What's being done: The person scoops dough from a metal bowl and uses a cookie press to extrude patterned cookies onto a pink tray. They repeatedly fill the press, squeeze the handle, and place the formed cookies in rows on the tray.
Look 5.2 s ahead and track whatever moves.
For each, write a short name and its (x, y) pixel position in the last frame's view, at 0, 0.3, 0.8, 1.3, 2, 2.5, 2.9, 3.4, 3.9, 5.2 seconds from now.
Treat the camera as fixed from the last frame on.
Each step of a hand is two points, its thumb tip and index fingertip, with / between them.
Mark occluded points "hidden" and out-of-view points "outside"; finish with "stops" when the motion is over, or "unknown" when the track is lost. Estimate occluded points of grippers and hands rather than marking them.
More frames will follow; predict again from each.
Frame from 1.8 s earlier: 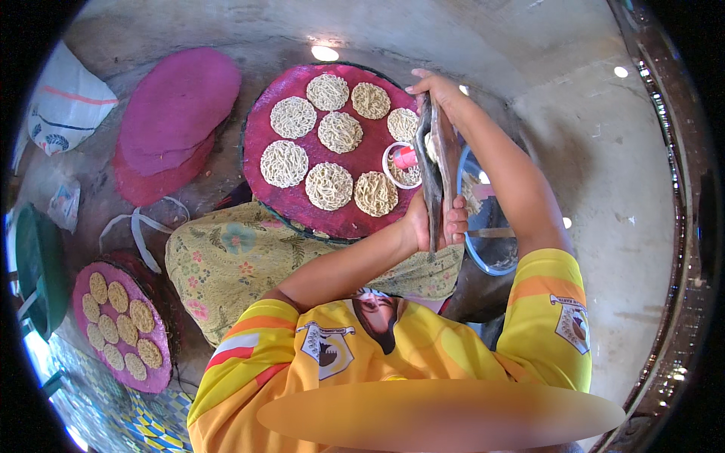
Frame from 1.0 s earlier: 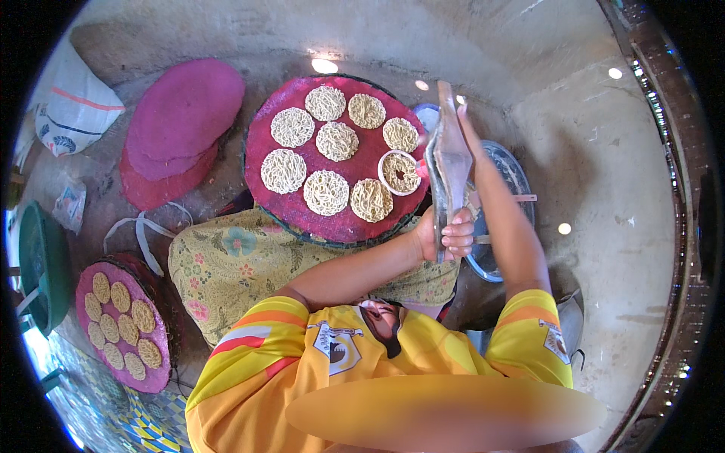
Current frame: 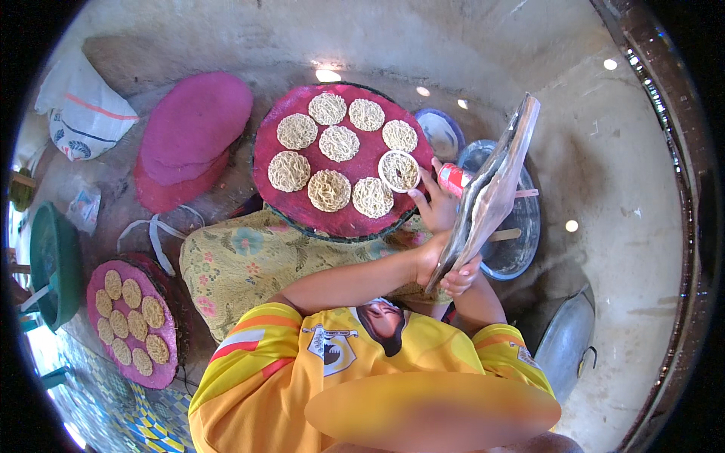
metal press handle with red barrel: (473, 188) (475, 192) (453, 236) (380, 156) (327, 249) (380, 134) (436, 148) (476, 206) (467, 203) (482, 206)
wooden press handle with white plunger: (498, 195) (495, 202) (472, 242) (409, 173) (388, 217) (464, 190) (454, 226) (492, 244) (486, 241) (497, 241)
wooden spatula: (504, 234) (504, 234) (504, 234) (504, 234) (504, 234) (504, 234) (504, 234) (496, 243) (478, 249) (482, 254)
left hand: (469, 240)/(460, 272) (465, 232)/(455, 273) (424, 240)/(427, 235) (393, 185)/(389, 162) (360, 255)/(390, 218) (412, 150)/(408, 124) (462, 169)/(462, 150) (492, 239)/(499, 213) (480, 232)/(489, 213) (488, 237)/(498, 218)
right hand: (409, 192)/(420, 170) (430, 184)/(440, 165) (545, 216)/(520, 195) (458, 186)/(448, 164) (410, 255)/(428, 218) (470, 217)/(443, 235) (463, 224)/(456, 222) (498, 239)/(497, 239) (467, 251)/(465, 248) (472, 247)/(472, 248)

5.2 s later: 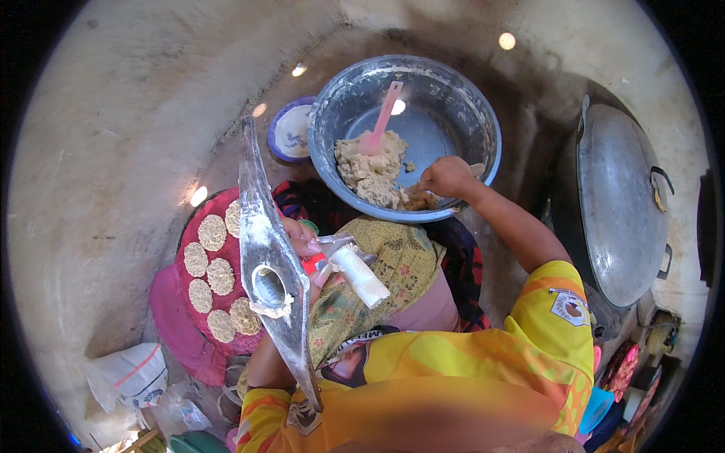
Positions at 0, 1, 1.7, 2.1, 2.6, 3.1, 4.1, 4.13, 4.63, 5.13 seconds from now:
metal press handle with red barrel: (273, 277) (230, 360) (201, 358) (190, 369) (161, 409) (186, 361) (268, 318) (267, 316) (281, 242) (272, 229)
wooden press handle with white plunger: (349, 263) (253, 407) (244, 397) (247, 387) (231, 424) (309, 350) (294, 365) (289, 366) (310, 226) (283, 203)
wooden spatula: (436, 190) (186, 420) (181, 384) (247, 314) (428, 157) (398, 202) stops
left hand: (336, 269)/(314, 251) (237, 364)/(205, 332) (198, 355)/(186, 342) (193, 355)/(181, 342) (176, 419)/(181, 398) (202, 356)/(192, 334) (285, 319)/(273, 304) (285, 312)/(271, 294) (302, 264)/(374, 277) (287, 245)/(328, 254)
right hand: (426, 186)/(430, 184) (219, 347)/(206, 345) (213, 329)/(207, 313) (287, 264)/(285, 252) (417, 170)/(418, 163) (262, 318)/(262, 324) (260, 357)/(219, 295) (263, 362)/(214, 298) (236, 163)/(230, 162) (221, 163)/(239, 167)

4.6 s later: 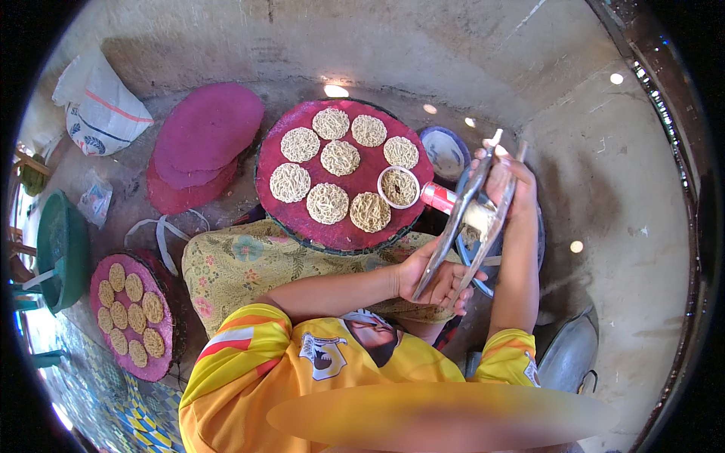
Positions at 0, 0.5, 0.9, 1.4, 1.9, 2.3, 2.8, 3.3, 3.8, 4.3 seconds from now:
metal press handle with red barrel: (459, 208) (420, 181) (436, 193) (410, 150) (444, 182) (464, 198) (474, 214) (475, 216) (478, 223) (472, 232)
wooden press handle with white plunger: (493, 224) (458, 190) (472, 203) (443, 145) (484, 184) (501, 209) (507, 230) (508, 234) (512, 244) (510, 260)
left hand: (447, 231)/(486, 280) (429, 208)/(462, 243) (441, 221)/(470, 261) (436, 192)/(454, 212) (448, 217)/(472, 268) (461, 238)/(479, 288) (466, 249)/(478, 303) (465, 250)/(479, 304) (466, 255)/(476, 311) (444, 239)/(458, 326)
right hand: (509, 160)/(483, 142) (444, 121)/(439, 134) (471, 127)/(452, 140) (447, 175)/(425, 160) (430, 208)/(422, 176) (413, 204)/(430, 177) (414, 201)/(423, 186) (413, 211)/(424, 187) (403, 210)/(418, 175) (401, 211)/(415, 171)

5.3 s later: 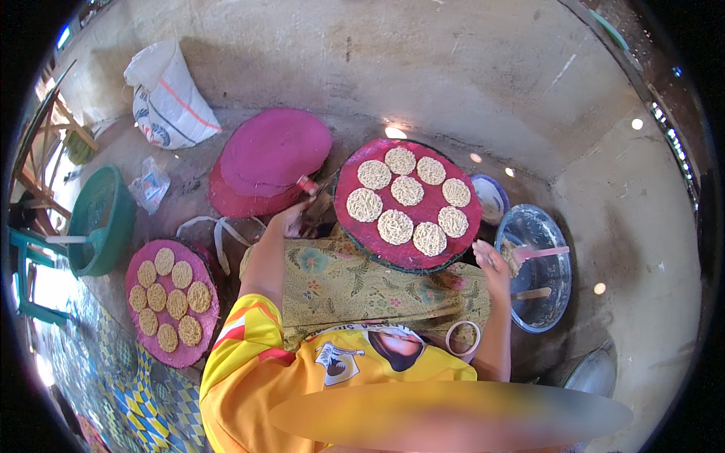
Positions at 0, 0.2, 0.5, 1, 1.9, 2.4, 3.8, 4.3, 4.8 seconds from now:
wooden press handle with white plunger: (321, 206) (306, 214) stops
red-lined round tray of cookies: (408, 205) (408, 205) (405, 204) (312, 186) (487, 179) (483, 189) (477, 188) (432, 177) (368, 170)
small green cup: hidden hidden hidden hidden hidden hidden (420, 244) (304, 268) (213, 340)
left hand: (312, 197)/(320, 216) (307, 186)/(303, 198) (337, 174)/(344, 177) (235, 181)/(239, 176) (347, 181)/(342, 173) (405, 252)/(407, 243) (423, 256)/(432, 234) (303, 283)/(302, 249) (228, 341)/(197, 332)
right hand: (478, 259)/(480, 242) (478, 235)/(484, 229) (472, 227)/(468, 220) (430, 178)/(421, 170) (524, 243)/(529, 239) (509, 248)/(517, 241) (515, 252)/(521, 243) (510, 239)/(520, 237) (490, 195)/(477, 185)

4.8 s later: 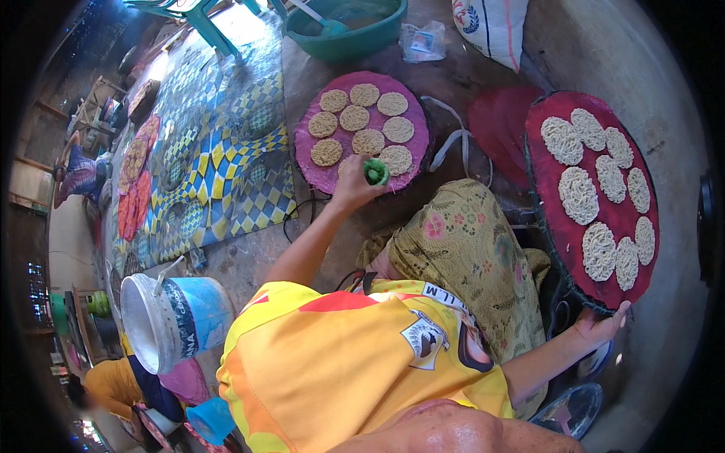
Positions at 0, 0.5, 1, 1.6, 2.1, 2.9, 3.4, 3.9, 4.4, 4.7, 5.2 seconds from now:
red-lined round tray of cookies: (592, 202) (599, 205) (589, 192) (500, 137) (360, 121) (372, 118) stops
small green cup: hidden hidden (343, 89) (387, 80) hidden hidden hidden hidden hidden hidden hidden
woven bamboo lattice tray: hidden hidden hidden hidden hidden hidden hidden hidden (571, 138) (612, 143) (641, 207)
round red mesh mat: (489, 138) (489, 138) (489, 138) (489, 138) (489, 138) (489, 138) (489, 138) (489, 138) (489, 138) (509, 127) (508, 139)
round purple mesh mat: (521, 130) (521, 130) (521, 130) (521, 130) (521, 130) (521, 130) (521, 130) (521, 130) (550, 107) (557, 112) (562, 132)
round purple mesh mat: hidden hidden hidden hidden (498, 112) (498, 112) (498, 112) (498, 112) (509, 104) (593, 144) (583, 176)
left hand: (384, 186)/(368, 156) (314, 134)/(288, 125) (360, 100)/(336, 82) (375, 64)/(363, 60) (266, 143)/(280, 139) (289, 126)/(271, 129) (534, 146)/(534, 148) (520, 152)/(516, 162) (513, 142)/(510, 154) (505, 137)/(505, 148) (507, 158)/(492, 145)
right hand: (629, 304)/(625, 291) (631, 304)/(628, 293) (630, 295)/(627, 282) (574, 202)/(573, 191) (429, 138)/(435, 124) (455, 134)/(451, 139) (556, 173)/(555, 171) (553, 181)/(555, 184) (574, 143)/(593, 153) (627, 170)/(649, 173) (640, 296)/(651, 309)

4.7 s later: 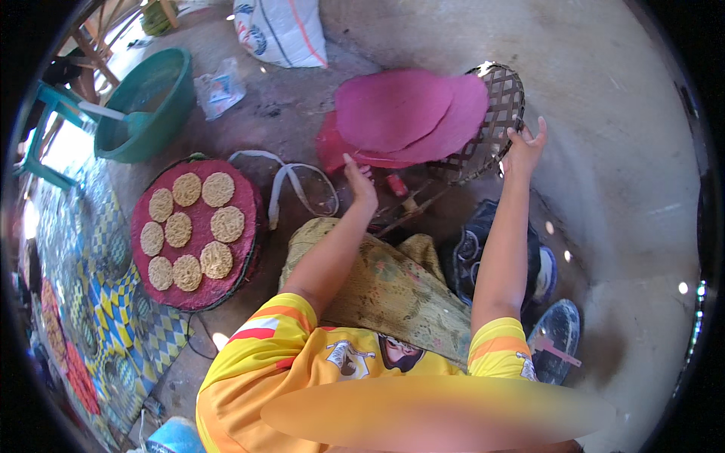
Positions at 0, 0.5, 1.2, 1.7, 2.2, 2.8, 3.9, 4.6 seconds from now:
metal press handle with red barrel: (402, 194) (402, 194) (402, 194) (402, 194) (402, 194) (402, 194) (342, 138) (527, 301)
wooden press handle with white plunger: (413, 211) (413, 211) (413, 211) (413, 211) (413, 211) (413, 211) (372, 142) (537, 331)
white plastic ring mold: hidden hidden (460, 391) (457, 389) (456, 388) (464, 388) (465, 256) (461, 256)
woven bamboo lattice tray: (481, 125) (545, 192) (495, 303) stops
round red mesh mat: (346, 147) (352, 153) (410, 129) (574, 201) (509, 273) (514, 287) (511, 265) (511, 265)
round purple mesh mat: (394, 110) (410, 127) stops
round purple mesh mat: (455, 122) (454, 153) stops
left hand: (346, 156)/(354, 161) (361, 170)/(340, 161) (392, 102)/(395, 104) (529, 201)/(533, 199) (462, 309)/(470, 306) (487, 315)/(497, 296) (358, 115)/(364, 114) (514, 269)/(522, 253)
right hand: (508, 129)/(538, 118) (571, 250)/(589, 250) (512, 351)/(525, 340) (451, 400)/(459, 390) (452, 396)/(457, 392) (446, 404)/(453, 399) (465, 278)/(467, 273) (599, 300)/(602, 243)

